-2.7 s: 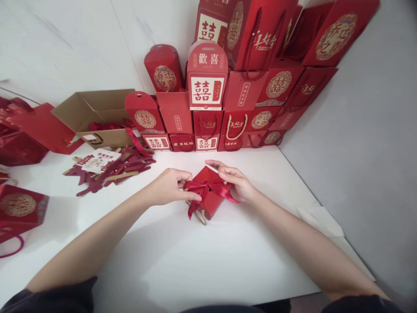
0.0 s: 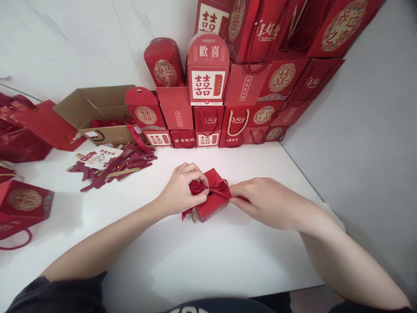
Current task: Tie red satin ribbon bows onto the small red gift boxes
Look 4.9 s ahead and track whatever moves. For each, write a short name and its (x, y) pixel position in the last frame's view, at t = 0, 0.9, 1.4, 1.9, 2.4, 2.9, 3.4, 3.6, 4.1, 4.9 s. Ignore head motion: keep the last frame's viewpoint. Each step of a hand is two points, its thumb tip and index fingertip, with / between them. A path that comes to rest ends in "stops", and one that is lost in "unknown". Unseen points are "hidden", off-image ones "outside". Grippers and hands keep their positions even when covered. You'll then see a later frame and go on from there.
left hand: (207, 191)/(207, 189) (196, 189)/(191, 191) (195, 185)/(185, 191) (193, 186)/(185, 192) (195, 192)/(189, 196) (194, 194)/(186, 196) (195, 191)/(186, 192) (195, 189)/(186, 191) (198, 206)/(188, 198) (193, 204)/(183, 196)
right hand: (234, 197)/(240, 208) (219, 189)/(222, 193) (221, 190)/(230, 195) (217, 182)/(220, 179) (214, 196)/(220, 195) (221, 184)/(230, 197) (225, 187)/(240, 202) (239, 190)/(253, 203) (220, 170)/(219, 176) (219, 190)/(221, 195)

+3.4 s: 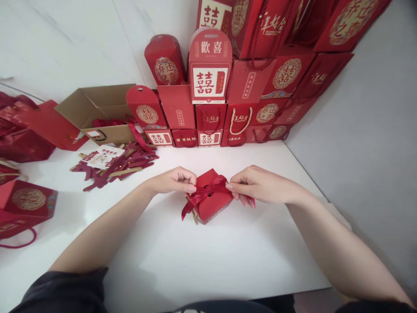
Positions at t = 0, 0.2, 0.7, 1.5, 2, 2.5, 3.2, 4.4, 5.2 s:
small red gift box with gold emblem, gold cord and bow: (210, 197) (211, 196) (211, 197) (209, 198) (209, 198) (209, 198) (212, 198) (87, 214) (25, 206)
left hand: (197, 191)/(188, 192) (197, 189)/(187, 191) (200, 206)/(190, 198) (195, 205)/(185, 196) (192, 204)/(185, 194) (192, 202)/(186, 194) (213, 192)/(208, 190) (90, 215)/(55, 200) (50, 203)/outside
right hand: (228, 187)/(243, 202) (242, 190)/(256, 203) (222, 170)/(221, 176) (221, 190)/(223, 195) (221, 191)/(224, 195) (222, 191)/(224, 196) (221, 173)/(219, 189) (226, 164)/(223, 171) (222, 172)/(223, 180)

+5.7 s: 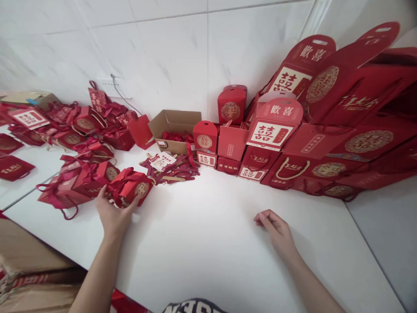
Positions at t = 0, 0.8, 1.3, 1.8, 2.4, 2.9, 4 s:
small red gift box with gold emblem, gold cord and bow: (131, 189) (111, 176) (124, 162) (124, 162) (129, 158) (134, 159) (134, 159)
red satin ribbon: hidden hidden hidden hidden hidden (185, 150) (253, 195)
small red gift box with red cord handle and bow: (88, 183) (88, 183) (88, 183) (97, 176) (110, 174) stops
left hand: (139, 198)/(104, 186) (126, 185)/(87, 183) (121, 168)/(87, 163) (105, 177)/(101, 175) (152, 170)/(144, 161) (184, 143)/(184, 143) (253, 201)/(232, 211)
right hand: (260, 215)/(258, 222) (259, 215)/(257, 222) (258, 215)/(256, 222) (257, 215)/(256, 222) (254, 213)/(253, 220) (254, 211)/(252, 217) (273, 178)/(254, 172)

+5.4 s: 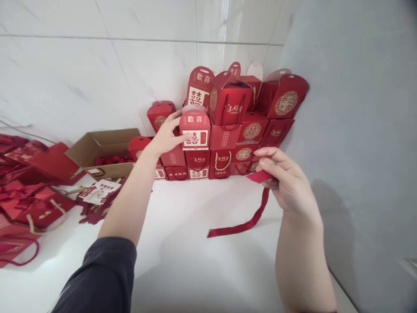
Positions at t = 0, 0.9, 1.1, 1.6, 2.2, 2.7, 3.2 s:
small red gift box with white double-happiness label: (195, 131) (181, 207) (180, 208) (181, 208) (184, 211) stops
red satin ribbon: (261, 209) (243, 224) (239, 226) (231, 226) (230, 226) (227, 228) (229, 217)
small red gift box with red cord handle and bow: (11, 243) (11, 243) (11, 243) (11, 243) (11, 243) (11, 243) (2, 242)
left hand: (194, 136)/(192, 120) (189, 204)/(187, 208) (186, 203)/(189, 202) (186, 207)/(193, 196) (191, 212)/(197, 200) (179, 207)/(181, 203) (61, 202)/(19, 192)
right hand: (262, 161)/(257, 156) (219, 199)/(214, 206) (209, 200)/(203, 205) (197, 202)/(191, 205) (197, 206)/(192, 211) (199, 209)/(205, 220) (215, 195)/(214, 201)

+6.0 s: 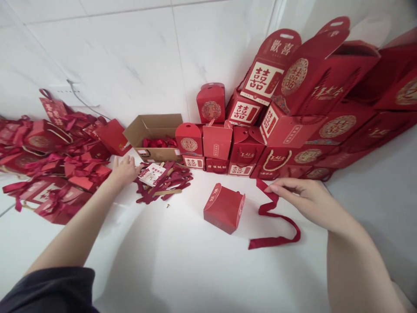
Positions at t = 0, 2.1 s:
small red gift box with gold emblem, gold cord and bow: (93, 177) (116, 176)

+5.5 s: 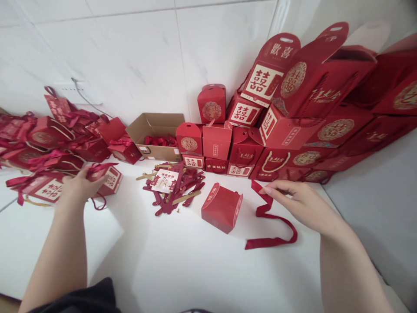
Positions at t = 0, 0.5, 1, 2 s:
right hand: (266, 189)/(267, 199) (262, 190)/(262, 199) (260, 188)/(261, 198) (257, 189)/(260, 200)

